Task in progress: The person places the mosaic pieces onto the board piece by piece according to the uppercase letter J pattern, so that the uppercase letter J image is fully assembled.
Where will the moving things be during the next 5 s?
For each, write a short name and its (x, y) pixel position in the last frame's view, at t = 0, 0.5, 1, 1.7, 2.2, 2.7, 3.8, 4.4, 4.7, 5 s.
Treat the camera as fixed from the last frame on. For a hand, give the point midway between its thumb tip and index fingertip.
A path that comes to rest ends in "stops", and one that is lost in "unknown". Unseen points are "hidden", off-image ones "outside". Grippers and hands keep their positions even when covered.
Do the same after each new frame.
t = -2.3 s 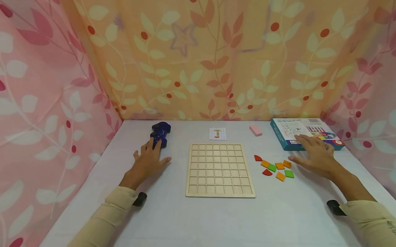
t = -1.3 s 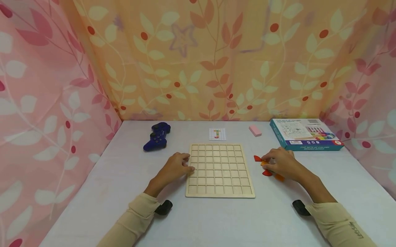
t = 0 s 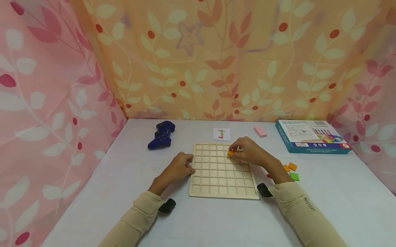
orange square tile: (231, 154) (217, 152) (213, 152) stops
orange square tile: (286, 168) (286, 168) (286, 168) (286, 168) hidden hidden (285, 167) (277, 162) (262, 159) (248, 156)
right hand: (230, 154) (215, 154) (211, 154) (214, 155) (232, 156) (261, 164) (285, 171) (276, 164) (262, 160) (249, 158)

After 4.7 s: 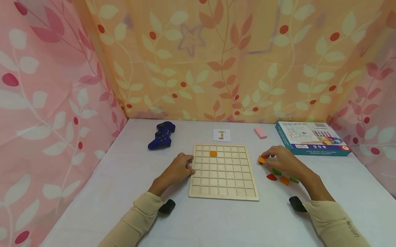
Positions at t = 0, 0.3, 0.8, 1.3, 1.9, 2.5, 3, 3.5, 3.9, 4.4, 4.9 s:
orange square tile: (262, 160) (248, 157) (232, 155) (227, 155) stops
green square tile: (277, 172) (277, 172) (277, 172) (277, 172) (277, 172) (277, 172) (277, 172) (275, 167) (272, 162) (256, 154) (240, 155)
right hand: (262, 162) (248, 159) (233, 156) (228, 155) (237, 155) (264, 161) (276, 171) (273, 168) (271, 164) (256, 156) (239, 156)

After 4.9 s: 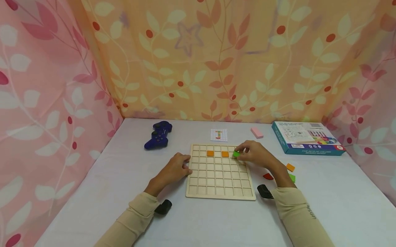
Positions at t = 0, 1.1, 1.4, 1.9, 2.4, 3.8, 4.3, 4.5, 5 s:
green square tile: (236, 154) (217, 154) stops
orange square tile: (290, 167) (290, 167) (290, 167) (290, 167) (290, 167) (290, 167) (291, 167) (289, 165) (264, 161)
right hand: (236, 156) (217, 155) (217, 155) (230, 154) (250, 159) (292, 170) (292, 170) (289, 169) (263, 163)

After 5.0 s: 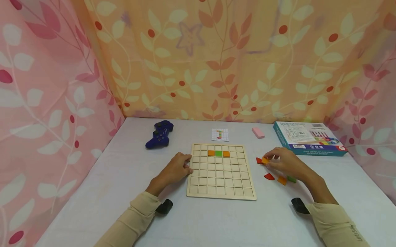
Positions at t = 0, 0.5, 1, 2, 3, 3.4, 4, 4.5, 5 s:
orange square tile: (265, 161) (239, 159) (223, 159) (219, 160) stops
green square tile: (291, 179) (291, 179) (291, 179) (291, 179) hidden hidden (292, 178) (290, 176) (264, 166)
right hand: (264, 163) (238, 161) (222, 160) (220, 162) (265, 170) (281, 176) (291, 181) (290, 180) (263, 169)

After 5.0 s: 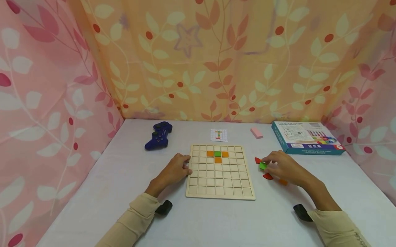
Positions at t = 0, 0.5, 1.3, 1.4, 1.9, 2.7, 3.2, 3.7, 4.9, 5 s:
green square tile: (263, 166) (237, 163) (220, 167) stops
orange square tile: (283, 182) (283, 182) (283, 182) (283, 182) (283, 182) (283, 182) (283, 182) (283, 182) (277, 176) (273, 175)
right hand: (262, 169) (237, 165) (220, 169) (219, 169) (221, 168) (228, 166) (257, 174) (279, 181) (276, 179) (272, 177)

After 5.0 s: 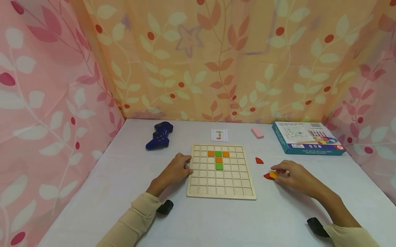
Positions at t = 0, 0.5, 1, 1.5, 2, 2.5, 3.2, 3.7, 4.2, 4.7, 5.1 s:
orange square tile: (273, 174) (252, 169) (233, 168) (221, 173) stops
red quarter-circle tile: (259, 161) (259, 161) (259, 161) (259, 161) (259, 161) (259, 161) (259, 161) (259, 161) (260, 161) (259, 163) (250, 165)
right hand: (273, 177) (252, 171) (232, 171) (220, 174) (219, 176) (220, 174) (251, 159) (256, 162) (259, 162) (258, 164) (248, 166)

